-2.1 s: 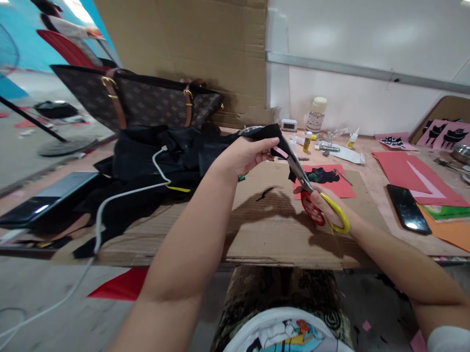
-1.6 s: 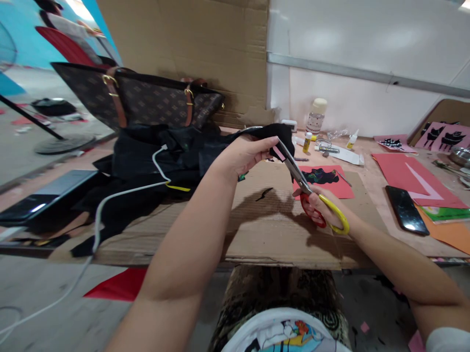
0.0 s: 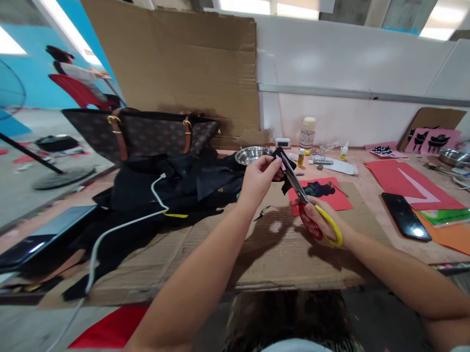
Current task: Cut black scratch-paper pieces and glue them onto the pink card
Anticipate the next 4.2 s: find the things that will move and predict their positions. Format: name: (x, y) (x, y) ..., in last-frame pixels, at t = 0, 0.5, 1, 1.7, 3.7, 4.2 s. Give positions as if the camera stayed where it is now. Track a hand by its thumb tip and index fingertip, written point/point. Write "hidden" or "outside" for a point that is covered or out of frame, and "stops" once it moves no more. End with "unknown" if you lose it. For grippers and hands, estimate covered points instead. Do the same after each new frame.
small black piece with pink template: (280, 159) (281, 161) (281, 161) (280, 158) (283, 171) (268, 157)
larger jagged black scrap: (287, 181) (290, 181) (292, 182) (291, 183) (295, 176) (285, 206)
left hand: (286, 158)/(280, 168) (289, 162)/(279, 169) (289, 162)/(283, 170) (288, 163)/(280, 169) (290, 175)/(281, 181) (266, 154)/(264, 160)

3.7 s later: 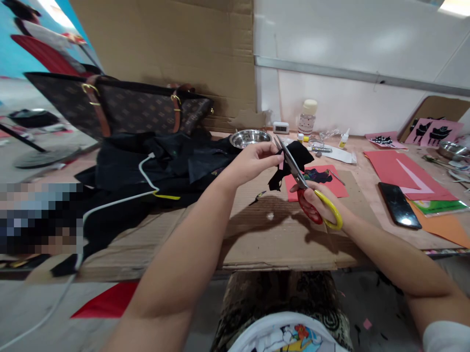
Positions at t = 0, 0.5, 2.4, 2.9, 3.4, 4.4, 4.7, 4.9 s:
scissors with red and yellow handles: hidden (303, 184) (288, 200) (288, 200) (288, 200) (309, 166) (321, 156) (323, 158)
small black piece with pink template: (279, 154) (264, 140) (264, 140) (265, 140) (270, 140) (286, 148) (300, 165) (303, 168)
larger jagged black scrap: (292, 161) (282, 191) stops
left hand: (287, 159)/(277, 165) (262, 136)/(259, 142) (265, 137)/(261, 144) (264, 136)/(261, 142) (274, 138)/(271, 147) (291, 149)/(287, 151) (306, 168)/(302, 168) (310, 172)/(305, 174)

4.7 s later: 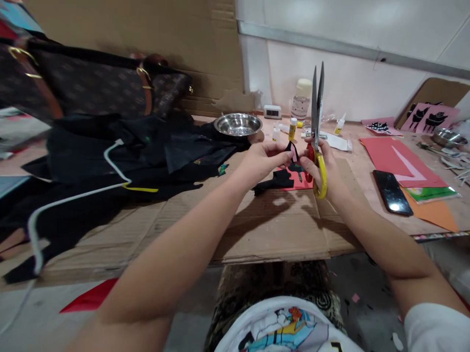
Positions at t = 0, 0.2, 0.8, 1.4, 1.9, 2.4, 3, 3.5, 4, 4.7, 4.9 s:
scissors with red and yellow handles: (316, 142) (318, 143) (303, 164) (297, 169) stops
small black piece with pink template: (292, 152) (296, 156) (275, 129) (271, 122) (274, 124) stops
left hand: (299, 155)/(295, 155) (303, 159)/(298, 161) (284, 135)/(277, 143) (284, 130)/(276, 138) (285, 131)/(275, 141) (285, 132)/(273, 140) (284, 132)/(273, 140) (283, 133)/(273, 141) (283, 130)/(272, 140) (283, 130)/(270, 137) (286, 133)/(273, 139)
right hand: (296, 156)/(306, 144) (295, 159)/(305, 145) (288, 167)/(293, 163) (282, 174)/(286, 170) stops

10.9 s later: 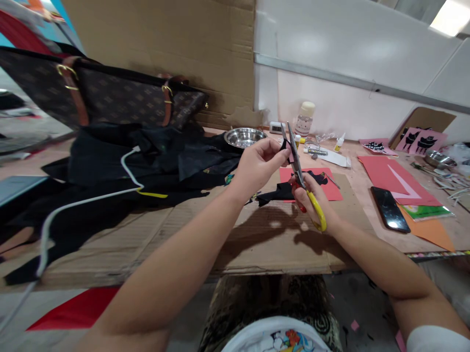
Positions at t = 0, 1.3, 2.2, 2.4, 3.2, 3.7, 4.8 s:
small black piece with pink template: (286, 148) (286, 152) (285, 153) (284, 154) stops
left hand: (297, 152)/(281, 157) (290, 150)/(282, 154) (291, 151)/(281, 154) (292, 152)/(280, 155) (288, 154)/(280, 159) stops

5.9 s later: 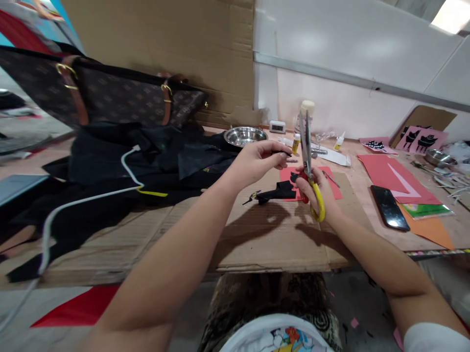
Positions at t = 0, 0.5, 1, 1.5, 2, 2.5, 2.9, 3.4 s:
scissors with red and yellow handles: (310, 174) (313, 170) (320, 169) (304, 180) (318, 170) (320, 169) (302, 179) (301, 182)
small black piece with pink template: (288, 156) (293, 173) (297, 168) (285, 152) (297, 173) (297, 169) (283, 143) (281, 144)
left hand: (291, 158)/(291, 155) (300, 183)/(304, 167) (302, 175)/(296, 178) (295, 156)/(287, 159) (300, 179)/(297, 182) (300, 171)/(297, 175) (288, 147)/(280, 151) (287, 150)/(280, 152)
right hand: (293, 177)/(297, 173) (294, 180)/(300, 170) (299, 177)/(305, 167) (288, 184)/(291, 179) (298, 178)/(306, 167) (298, 177)/(306, 166) (289, 184)/(290, 179) (287, 188)/(287, 181)

